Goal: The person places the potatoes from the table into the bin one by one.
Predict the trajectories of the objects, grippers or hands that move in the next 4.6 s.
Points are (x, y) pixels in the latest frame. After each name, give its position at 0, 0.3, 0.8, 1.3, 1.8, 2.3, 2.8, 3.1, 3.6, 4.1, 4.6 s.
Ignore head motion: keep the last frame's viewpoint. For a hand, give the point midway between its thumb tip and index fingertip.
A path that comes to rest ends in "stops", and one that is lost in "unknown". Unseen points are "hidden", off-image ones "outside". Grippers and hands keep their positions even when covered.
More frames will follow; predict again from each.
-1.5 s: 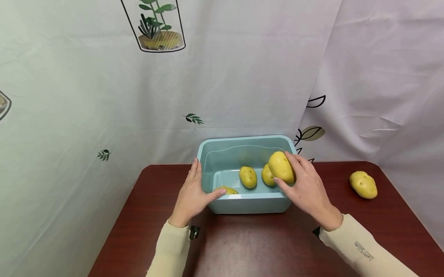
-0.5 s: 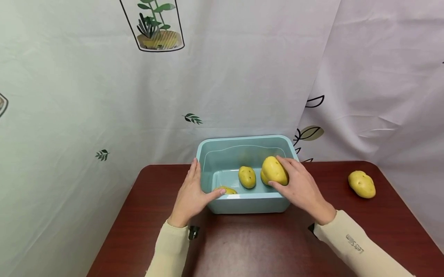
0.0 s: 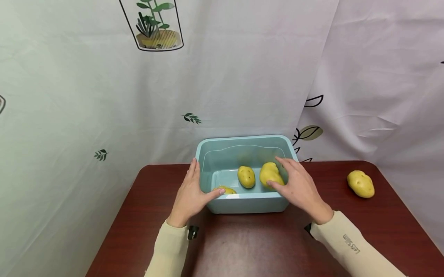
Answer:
yellow potato: (271, 178) (242, 188) stops
right hand: (270, 171) (271, 171) (273, 170) (279, 168) (288, 167) (297, 166) (311, 167) (319, 166) (330, 168) (337, 169) (344, 170)

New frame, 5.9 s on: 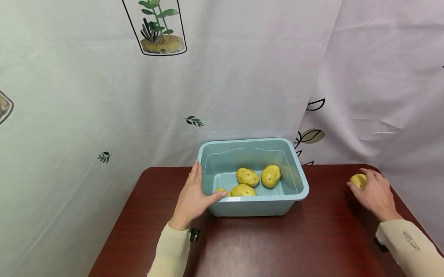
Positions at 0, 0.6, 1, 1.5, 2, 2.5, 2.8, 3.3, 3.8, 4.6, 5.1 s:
yellow potato: (360, 183) (360, 184) (360, 184) (360, 184) (359, 184) (361, 183) (362, 184) (361, 183) (357, 181) (351, 178) (346, 178)
right hand: (357, 178) (360, 178) (362, 180) (361, 182) (361, 183) (362, 181) (363, 181) (362, 181) (357, 178) (349, 175) (344, 175)

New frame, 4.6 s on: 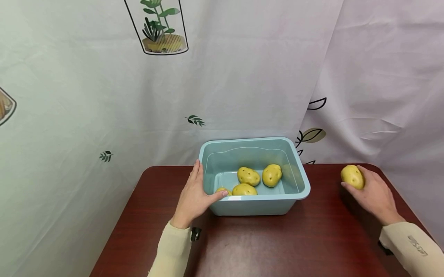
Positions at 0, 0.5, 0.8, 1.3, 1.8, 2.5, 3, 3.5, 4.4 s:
yellow potato: (352, 177) (347, 176) (346, 175) (339, 172) (335, 170) (328, 168) (318, 168) (310, 167) (294, 168)
right hand: (350, 175) (345, 174) (344, 173) (335, 170) (332, 167) (325, 165) (315, 165) (306, 165) (289, 166)

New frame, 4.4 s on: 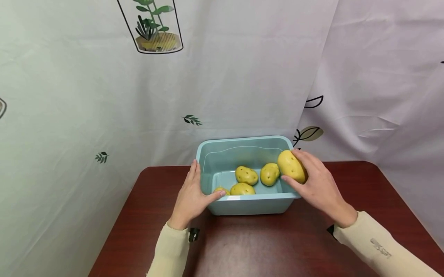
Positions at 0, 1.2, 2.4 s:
yellow potato: (292, 167) (277, 170) (264, 191)
right hand: (287, 165) (272, 170) unknown

